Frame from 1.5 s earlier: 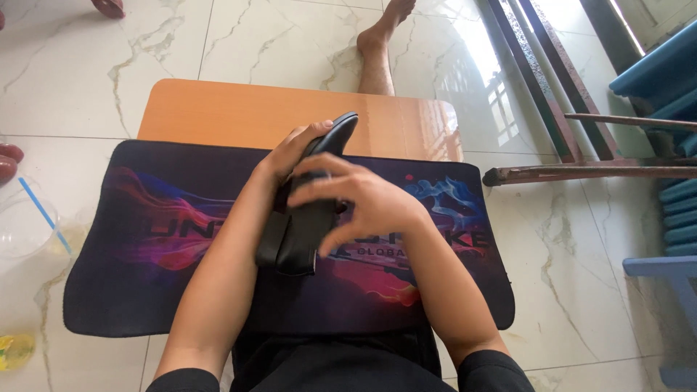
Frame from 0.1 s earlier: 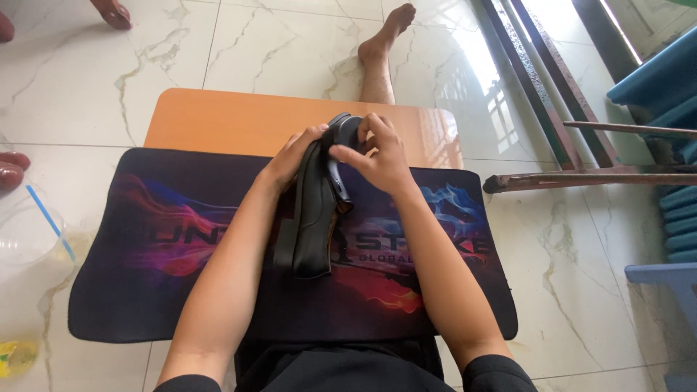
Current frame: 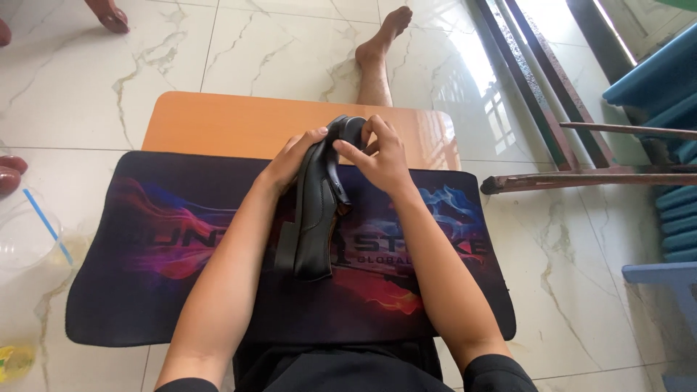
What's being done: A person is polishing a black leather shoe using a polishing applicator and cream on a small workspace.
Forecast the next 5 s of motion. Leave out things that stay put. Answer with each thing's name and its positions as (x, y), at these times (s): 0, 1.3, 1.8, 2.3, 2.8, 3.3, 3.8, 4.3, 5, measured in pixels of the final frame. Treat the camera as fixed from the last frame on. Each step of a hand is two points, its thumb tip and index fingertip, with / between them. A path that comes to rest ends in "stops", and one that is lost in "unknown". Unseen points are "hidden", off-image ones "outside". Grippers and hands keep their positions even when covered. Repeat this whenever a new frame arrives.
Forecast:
black leather shoe: (314, 203) (322, 199) (316, 193) (311, 191) (303, 191) (305, 193) (285, 181) (279, 183) (285, 173)
black polishing brush: (350, 134) (342, 132) (345, 132) (349, 134) (350, 137) (350, 133) (326, 159) (302, 186) (288, 226)
left hand: (326, 128)/(331, 139) (327, 127)/(333, 139) (318, 117)/(325, 134) (311, 136)/(315, 146) (320, 137)/(320, 132) (323, 143)/(322, 138) (294, 117)/(300, 119) (279, 116)/(292, 125) (282, 119)/(292, 128)
right hand: (336, 148)/(363, 142) (338, 141)/(347, 108) (345, 136)/(357, 118) (336, 148)/(350, 109) (341, 149)/(349, 115) (350, 139)/(357, 116) (311, 194)/(317, 126) (288, 229)/(284, 163) (285, 274)/(266, 214)

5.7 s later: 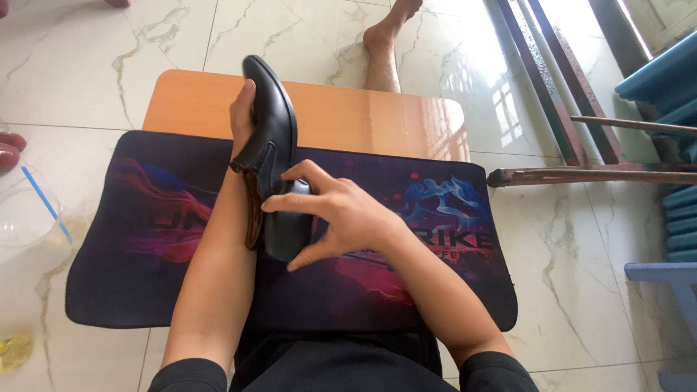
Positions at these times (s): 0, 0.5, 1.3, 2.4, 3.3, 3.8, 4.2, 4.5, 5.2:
black leather shoe: (269, 150) (273, 147) (281, 152) (280, 169) (288, 177) (300, 197) (326, 201) stops
black polishing brush: (288, 221) (288, 204) (280, 222) (293, 176) (317, 151) (347, 153) (364, 120) (358, 120) (356, 118)
left hand: (255, 78)/(271, 102) (268, 83)/(279, 86) (299, 79)/(288, 88) (294, 98)/(304, 110) (313, 109)/(321, 117) (327, 116)/(333, 135) (312, 105)/(342, 118) (333, 104)/(347, 100) (335, 107)/(349, 109)
right hand: (287, 270)/(264, 204) (286, 252)/(265, 187) (286, 273)/(253, 211) (276, 225)/(270, 156) (302, 198)/(299, 127) (337, 191)/(329, 128) (349, 129)/(366, 94) (351, 126)/(364, 97) (342, 124)/(364, 96)

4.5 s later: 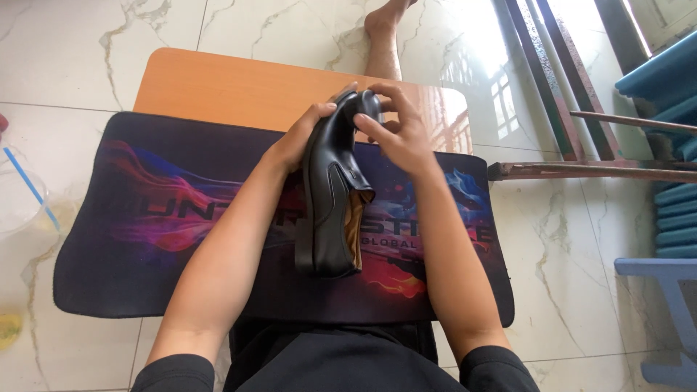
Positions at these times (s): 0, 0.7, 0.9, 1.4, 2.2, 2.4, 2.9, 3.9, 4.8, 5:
black leather shoe: (330, 187) (326, 188) (324, 190) (322, 188) (308, 164) (308, 171) (295, 157) (296, 159) (298, 173) (298, 177)
black polishing brush: (365, 110) (362, 108) (342, 141) (346, 133) (314, 195) (317, 168) (306, 198) (317, 193) (333, 134) (336, 126)
left hand: (341, 92)/(353, 89) (343, 96)/(355, 98) (335, 102)/(347, 114) (337, 100)/(352, 91) (327, 88)/(335, 88) (325, 87)/(335, 88) (304, 79)/(310, 77) (306, 80)/(312, 80) (328, 84)/(338, 88) (330, 96)/(343, 89)
right hand: (358, 116)/(371, 86) (348, 113)/(371, 86) (326, 178)/(328, 108) (326, 167)/(334, 105) (308, 249)/(287, 174) (299, 219)/(294, 142) (308, 254)/(282, 176) (316, 246)/(292, 172) (314, 169)/(330, 103) (313, 158)/(333, 87)

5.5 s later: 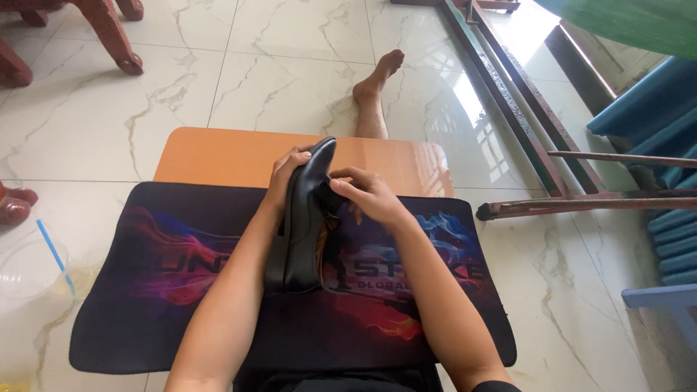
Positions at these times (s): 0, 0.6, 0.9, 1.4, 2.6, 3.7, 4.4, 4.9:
black leather shoe: (302, 220) (302, 222) (304, 221) (300, 226) (307, 235) (305, 225) stops
black polishing brush: (330, 195) (326, 194) (334, 179) (336, 169) (341, 169) (332, 177) (350, 161) (354, 165)
left hand: (311, 153)/(322, 147) (313, 153)/(322, 148) (317, 156)/(324, 151) (308, 158)/(327, 140) (321, 171)/(340, 153) (297, 152)/(323, 146) (283, 168)/(299, 165) (287, 168)/(299, 167)
right hand: (334, 183)/(331, 177) (331, 188)/(341, 180) (326, 185)/(354, 196) (325, 182)/(350, 186) (333, 177)/(355, 158) (335, 175)/(338, 156) (356, 159)/(357, 141) (367, 159)/(359, 148)

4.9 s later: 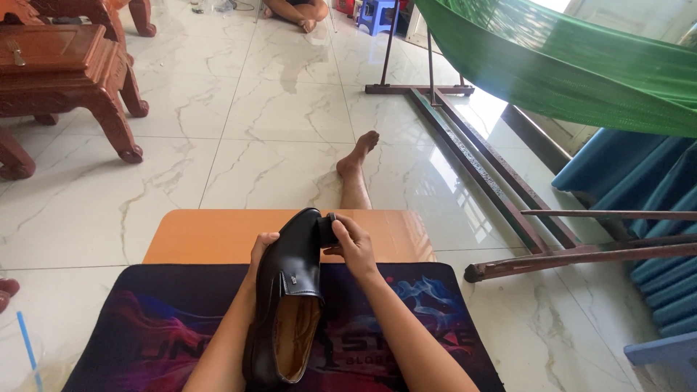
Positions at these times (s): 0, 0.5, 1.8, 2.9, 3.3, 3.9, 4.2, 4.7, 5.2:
black leather shoe: (285, 296) (276, 290) (276, 261) (275, 255) (270, 250) (270, 249) (271, 249) (279, 257) (284, 261)
black polishing brush: (328, 231) (312, 240) (305, 250) (313, 261) (315, 267) (315, 268) (313, 268) (310, 254) (313, 245)
left hand: (270, 236)/(281, 234) (286, 240)/(290, 227) (261, 220)/(252, 203) (254, 216)/(242, 203) (251, 215)/(238, 202) (250, 215)/(237, 202) (253, 214)/(241, 202) (269, 217)/(260, 200) (275, 223)/(269, 202)
right hand: (339, 224)/(332, 215) (314, 236)/(316, 225) (312, 252)/(307, 232) (323, 253)/(307, 241) (318, 254)/(309, 253) (318, 255)/(310, 252) (319, 255)/(310, 252) (319, 246)/(310, 237) (322, 235)/(313, 232)

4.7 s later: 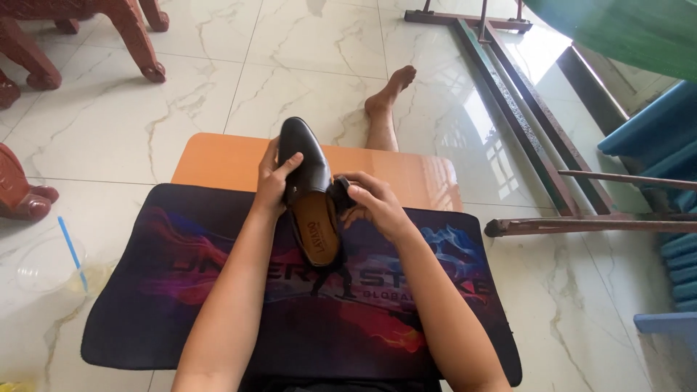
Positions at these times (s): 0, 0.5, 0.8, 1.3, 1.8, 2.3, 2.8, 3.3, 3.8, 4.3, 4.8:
black leather shoe: (308, 194) (313, 198) (320, 198) (349, 237) (345, 250) (342, 250) (343, 250) (345, 250) (342, 243) stops
black polishing brush: (341, 194) (344, 186) (349, 178) (363, 171) (359, 170) (367, 172) (362, 170) (362, 172) (354, 174) (355, 176) (352, 186)
left hand: (301, 151)/(292, 133) (306, 158)/(301, 135) (287, 151)/(314, 145) (338, 177)/(349, 179) (350, 188)/(356, 176) (354, 185)/(358, 170) (351, 184)/(354, 171) (348, 183)/(352, 171) (345, 179)/(348, 165) (336, 168)/(345, 165) (333, 166)/(346, 166)
right hand: (352, 186)/(341, 177) (355, 175)/(344, 171) (355, 174)/(358, 156) (370, 163)/(372, 157) (353, 176)/(367, 148) (376, 162)/(372, 163) (369, 162)/(371, 154) (371, 163)/(368, 165) (358, 173)/(363, 157) (358, 172)/(366, 163) (341, 197)/(353, 161)

